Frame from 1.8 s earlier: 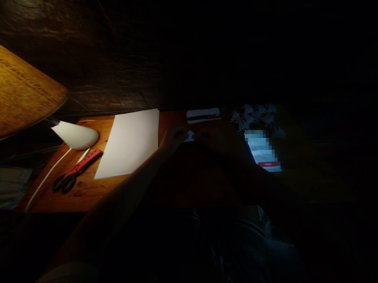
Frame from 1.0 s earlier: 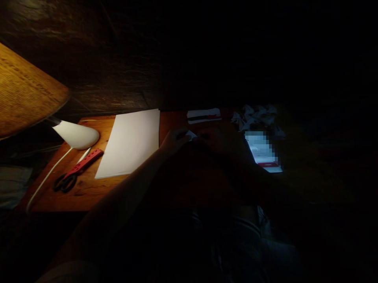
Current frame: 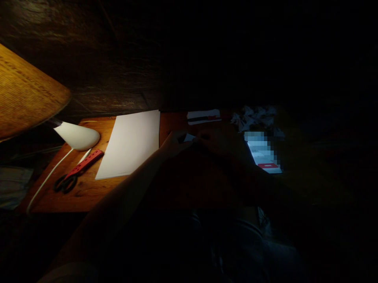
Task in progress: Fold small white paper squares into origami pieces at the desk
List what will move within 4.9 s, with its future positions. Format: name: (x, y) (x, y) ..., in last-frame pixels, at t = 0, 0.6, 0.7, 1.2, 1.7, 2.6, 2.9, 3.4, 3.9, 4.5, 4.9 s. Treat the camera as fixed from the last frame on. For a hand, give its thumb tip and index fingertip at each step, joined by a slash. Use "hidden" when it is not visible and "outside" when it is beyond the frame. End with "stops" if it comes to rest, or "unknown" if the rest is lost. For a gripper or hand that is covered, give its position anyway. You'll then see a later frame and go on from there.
left hand: (193, 143)/(189, 142) (193, 144)/(188, 144) (194, 144)/(189, 143) (190, 137)/(188, 138) (191, 137)/(189, 139) (193, 136)/(189, 140) (192, 137)/(188, 140) (192, 136)/(188, 139) (191, 136)/(185, 140) (195, 144)/(189, 145) (195, 141)/(191, 141)

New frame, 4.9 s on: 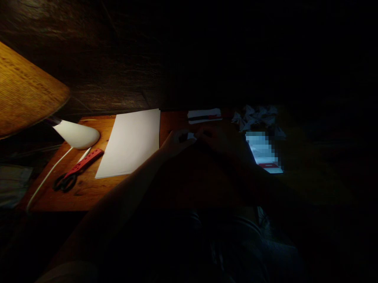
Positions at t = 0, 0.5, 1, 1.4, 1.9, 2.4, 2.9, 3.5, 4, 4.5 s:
right hand: (194, 134)/(196, 139) (190, 141)/(197, 143) (191, 137)/(196, 138) (192, 138)/(196, 139) (194, 136)/(195, 139) (194, 137)/(195, 139) (192, 133)/(197, 135) (195, 132)/(199, 135) (200, 129)/(201, 133) (196, 135)/(196, 137)

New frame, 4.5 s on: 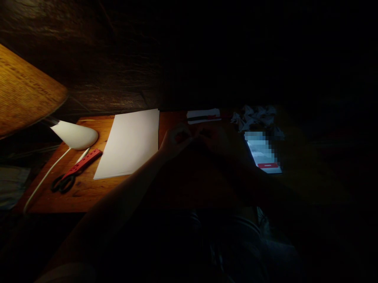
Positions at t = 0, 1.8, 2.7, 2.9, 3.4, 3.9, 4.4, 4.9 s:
left hand: (193, 139)/(190, 139) (191, 137)/(186, 139) (194, 135)/(189, 139) (193, 135)/(188, 128) (192, 138)/(189, 130) (194, 135)/(183, 131) (190, 139)/(189, 134) (194, 139)/(189, 138)
right hand: (196, 136)/(195, 137) (193, 139)/(193, 137) (190, 138)/(194, 139) (193, 133)/(196, 134) (193, 135)/(192, 129) (192, 140)/(191, 129) (188, 138)/(193, 132) (190, 146)/(191, 136)

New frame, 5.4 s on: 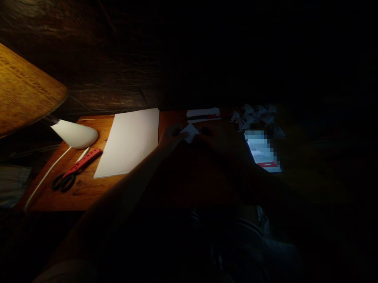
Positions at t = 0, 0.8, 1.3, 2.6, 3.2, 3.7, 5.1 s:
small folded white origami paper: (190, 133) (188, 135) (189, 136) (193, 145) (191, 142) stops
left hand: (190, 133)/(182, 136) (191, 134)/(188, 135) (192, 137)/(189, 137) (197, 146)/(192, 147) (193, 141)/(192, 143) stops

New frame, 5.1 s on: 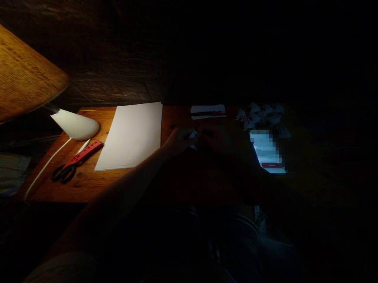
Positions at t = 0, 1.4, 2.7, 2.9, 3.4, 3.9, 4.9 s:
small folded white origami paper: (194, 138) (199, 132) (198, 136) stops
left hand: (196, 140)/(193, 142) (196, 127)/(191, 133) (196, 133)/(192, 135) (198, 134)/(194, 137) (198, 134)/(193, 137) (198, 132)/(193, 136) (196, 135)/(190, 139)
right hand: (192, 133)/(197, 138) (195, 133)/(197, 130) (194, 138)/(194, 138) (197, 139)/(198, 140) (194, 140)/(196, 140) stops

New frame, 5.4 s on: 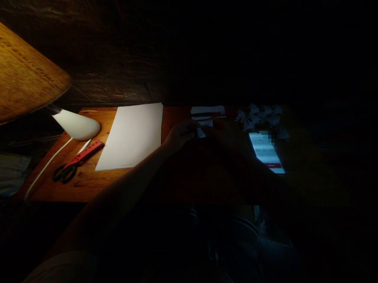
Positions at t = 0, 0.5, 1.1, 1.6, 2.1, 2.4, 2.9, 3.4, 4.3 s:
small folded white origami paper: (203, 128) (202, 130) (202, 129) (202, 130) (202, 130) (201, 131) stops
right hand: (202, 126)/(201, 129) (201, 130)/(197, 127) (201, 129)/(198, 125) (201, 128)/(198, 126) (201, 129)/(200, 127) (199, 130)/(197, 129) (196, 135)/(198, 136) (202, 132)/(198, 132) (200, 133)/(198, 131)

